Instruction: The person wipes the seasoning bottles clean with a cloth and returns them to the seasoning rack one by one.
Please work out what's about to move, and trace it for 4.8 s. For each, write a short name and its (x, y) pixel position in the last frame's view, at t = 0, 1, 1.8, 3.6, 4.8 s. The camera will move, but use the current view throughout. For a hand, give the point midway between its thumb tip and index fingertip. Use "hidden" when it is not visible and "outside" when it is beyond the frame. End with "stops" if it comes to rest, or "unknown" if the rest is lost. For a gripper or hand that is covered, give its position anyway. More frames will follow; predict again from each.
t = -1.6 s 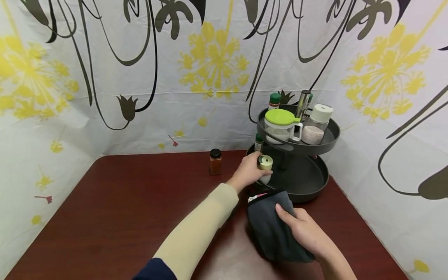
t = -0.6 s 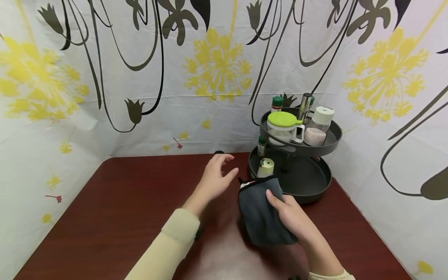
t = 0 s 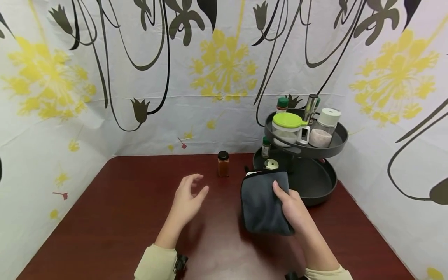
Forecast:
orange spice jar with black lid: (223, 163) (224, 161) (207, 177) hidden hidden
gray and pink cloth: (264, 202) (263, 208) (252, 198) (223, 179) (220, 177)
left hand: (210, 181) (228, 160) (215, 173) (226, 192) (222, 187)
right hand: (274, 186) (273, 189) (266, 181) (222, 179) (222, 177)

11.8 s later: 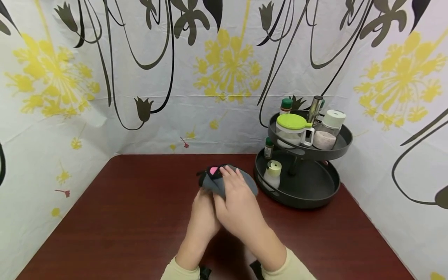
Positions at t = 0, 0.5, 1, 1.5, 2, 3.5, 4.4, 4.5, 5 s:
gray and pink cloth: (219, 182) (238, 173) (236, 198) (236, 195) (240, 185) (238, 195) (242, 182) stops
left hand: (226, 189) (230, 181) stops
right hand: (222, 179) (239, 170) (241, 178) (243, 180) (248, 171) (245, 178) (249, 170) stops

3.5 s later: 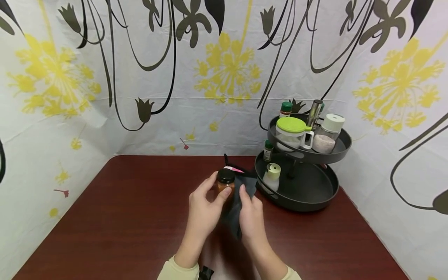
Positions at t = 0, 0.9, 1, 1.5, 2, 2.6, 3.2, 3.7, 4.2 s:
orange spice jar with black lid: (225, 182) (225, 184) (224, 183) (224, 183) (221, 181) (218, 179) (218, 180) (210, 182) (221, 184)
gray and pink cloth: (237, 198) (241, 185) (239, 186) (239, 186) (233, 200) (231, 200) (231, 199) (232, 199) (239, 196)
left hand: (230, 180) (230, 181) (230, 180) (230, 180) (227, 179) (225, 177) (222, 175) (217, 174) (227, 179)
right hand: (244, 181) (248, 173) (247, 175) (245, 172) (239, 183) (238, 184) (238, 186) (238, 185) (244, 179)

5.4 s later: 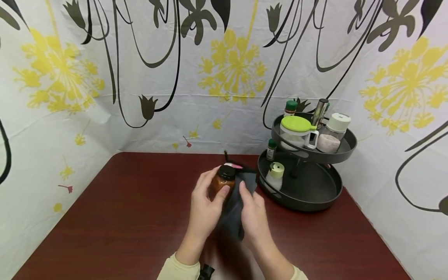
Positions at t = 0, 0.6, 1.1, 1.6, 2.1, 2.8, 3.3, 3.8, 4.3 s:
orange spice jar with black lid: (223, 180) (224, 183) (223, 186) stops
gray and pink cloth: (236, 200) (237, 202) (236, 205) (238, 198) (242, 190) (243, 189) (238, 200) (235, 209) (236, 205)
left hand: (231, 177) (229, 181) (229, 184) (229, 186) (232, 188) (233, 187) (230, 186) (229, 184) (230, 188)
right hand: (243, 179) (245, 181) (244, 188) (244, 186) (247, 179) (249, 178) (244, 183) (242, 189) (243, 188)

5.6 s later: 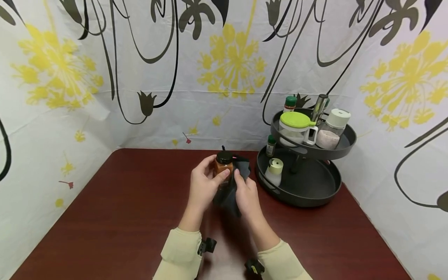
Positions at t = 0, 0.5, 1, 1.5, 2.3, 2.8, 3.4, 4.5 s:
orange spice jar with black lid: (223, 166) (222, 167) (224, 174) (222, 176) (220, 174) (216, 171) (222, 173) (220, 171)
gray and pink cloth: (232, 187) (236, 176) (242, 171) (237, 180) (236, 177) (228, 200) (242, 182) (228, 196)
left hand: (229, 162) (229, 164) (230, 171) (229, 174) (227, 172) (219, 162) (229, 170) (222, 166)
right hand: (238, 169) (241, 165) (247, 164) (243, 169) (241, 167) (236, 180) (248, 168) (236, 173)

